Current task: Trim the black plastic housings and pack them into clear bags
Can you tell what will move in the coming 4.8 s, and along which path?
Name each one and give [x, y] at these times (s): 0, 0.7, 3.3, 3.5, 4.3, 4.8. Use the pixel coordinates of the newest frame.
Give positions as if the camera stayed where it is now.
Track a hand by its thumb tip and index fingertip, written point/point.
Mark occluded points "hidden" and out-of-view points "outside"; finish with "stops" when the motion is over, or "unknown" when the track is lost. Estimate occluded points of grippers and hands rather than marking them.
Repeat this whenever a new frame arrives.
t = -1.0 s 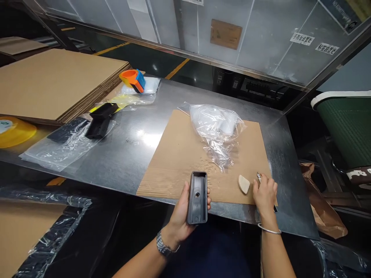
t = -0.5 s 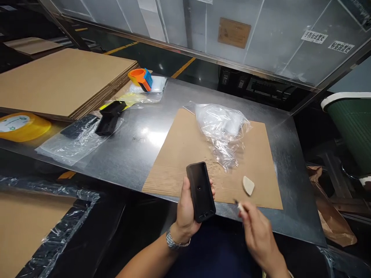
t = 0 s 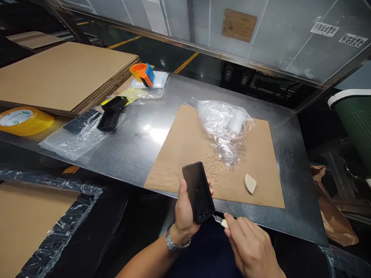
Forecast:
black plastic housing: [198, 192] [198, 194] [201, 199] [202, 198] [200, 200] [204, 202]
cream utility knife: [235, 229] [235, 231] [240, 235] [246, 227] [236, 234] [228, 243]
left hand: [184, 177]/[206, 177] [184, 178]/[206, 179] [192, 179]/[210, 188] [196, 179]/[212, 188] [191, 180]/[211, 188] [193, 182]/[212, 189]
right hand: [230, 230]/[224, 214] [229, 231]/[224, 216] [229, 233]/[224, 219] [233, 226]/[229, 210] [230, 233]/[222, 237] [219, 236]/[208, 227]

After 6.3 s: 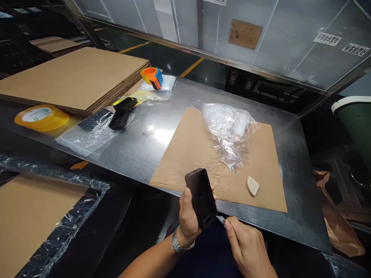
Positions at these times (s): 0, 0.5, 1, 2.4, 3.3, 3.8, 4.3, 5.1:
black plastic housing: [202, 198] [200, 199] [203, 194] [198, 201] [188, 200] [185, 204] [191, 198] [207, 194]
cream utility knife: [238, 234] [235, 243] [241, 240] [231, 244] [228, 244] [225, 243] [228, 243] [274, 204]
right hand: [228, 224]/[227, 235] [224, 229]/[223, 246] [233, 228]/[228, 238] [221, 234]/[221, 247] [224, 239]/[219, 218] [224, 237]/[217, 219] [228, 238]/[218, 219] [267, 193]/[267, 186]

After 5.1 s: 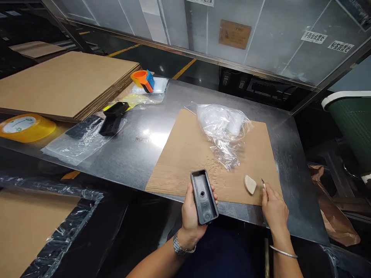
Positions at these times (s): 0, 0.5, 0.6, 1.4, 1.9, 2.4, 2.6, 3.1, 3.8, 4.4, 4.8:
black plastic housing: [204, 197] [208, 198] [209, 199] [215, 202] [217, 204] [217, 205] [215, 201] [213, 199] [217, 189] [222, 179] [222, 180]
left hand: [194, 183]/[209, 183] [197, 182]/[214, 185] [199, 183]/[216, 186] [206, 185]/[224, 194] [207, 186]/[224, 196] [210, 189]/[223, 197] [206, 182]/[223, 193] [207, 182]/[224, 192] [218, 178]/[222, 179] [215, 173]/[212, 163] [229, 139]/[229, 138]
right hand: [264, 191]/[265, 184] [264, 187]/[264, 181] [262, 187]/[264, 181] [232, 232]/[227, 236] [221, 229]/[228, 239] [228, 231]/[232, 238] [227, 230]/[226, 237] [223, 214]/[223, 227] [238, 177]/[235, 184] [227, 129]/[229, 126] [231, 126]/[233, 124]

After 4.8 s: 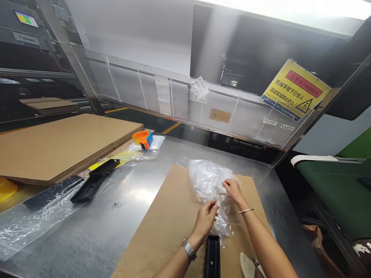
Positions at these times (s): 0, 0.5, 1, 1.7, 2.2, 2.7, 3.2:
black plastic housing: [213, 257] [213, 257] [213, 257] [213, 257] [215, 273] outside outside
small clear plastic bag: [220, 199] [215, 219] [206, 267] [201, 258] [197, 244] [201, 248] [200, 251]
left hand: [219, 204]/[219, 202] [214, 210]/[217, 208] [204, 250]/[211, 254] [199, 260]/[199, 252] [187, 248]/[193, 245] [196, 265]/[200, 262] outside
right hand: [221, 184]/[222, 182] [218, 226]/[215, 227] [222, 240]/[221, 251] [207, 257]/[215, 266] outside outside outside/[217, 270]

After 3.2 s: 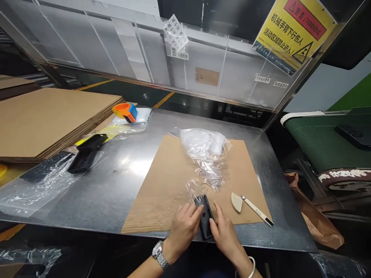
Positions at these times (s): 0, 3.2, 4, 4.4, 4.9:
black plastic housing: hidden [265, 171] [209, 227] [203, 250] [200, 237]
beige wedge eraser: [237, 202] [237, 202] [232, 211] [210, 246] [207, 223]
left hand: [202, 213]/[205, 209] [233, 195]/[232, 181] [214, 236]/[222, 214] [210, 260]/[211, 254] [196, 209]/[211, 218]
right hand: [212, 219]/[212, 205] [271, 180]/[270, 161] [234, 220]/[227, 201] [221, 256]/[206, 236] [215, 238]/[209, 217]

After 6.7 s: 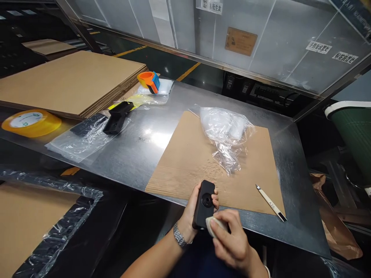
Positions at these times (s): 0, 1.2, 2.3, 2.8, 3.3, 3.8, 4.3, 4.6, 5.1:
black plastic housing: [205, 205] [220, 215] [217, 219] [223, 220] [218, 226] [206, 199] stops
cream utility knife: [271, 203] [271, 203] [271, 203] [271, 203] [271, 203] [270, 202] [243, 232] [244, 234] [245, 235]
beige wedge eraser: [212, 226] [242, 188] stops
left hand: [206, 183]/[214, 185] [224, 224]/[225, 194] [220, 223]/[221, 198] [225, 226]/[225, 195] [219, 204]/[231, 221] [200, 181]/[218, 181] [199, 181]/[216, 189] [199, 182]/[215, 192] [200, 182]/[216, 192]
right hand: [220, 236]/[212, 221] [233, 226]/[230, 212] [225, 226]/[224, 220] [227, 223]/[226, 214] [234, 208]/[233, 209] [264, 193]/[263, 195] [229, 225]/[233, 236] [222, 224]/[231, 237] [221, 224]/[230, 237]

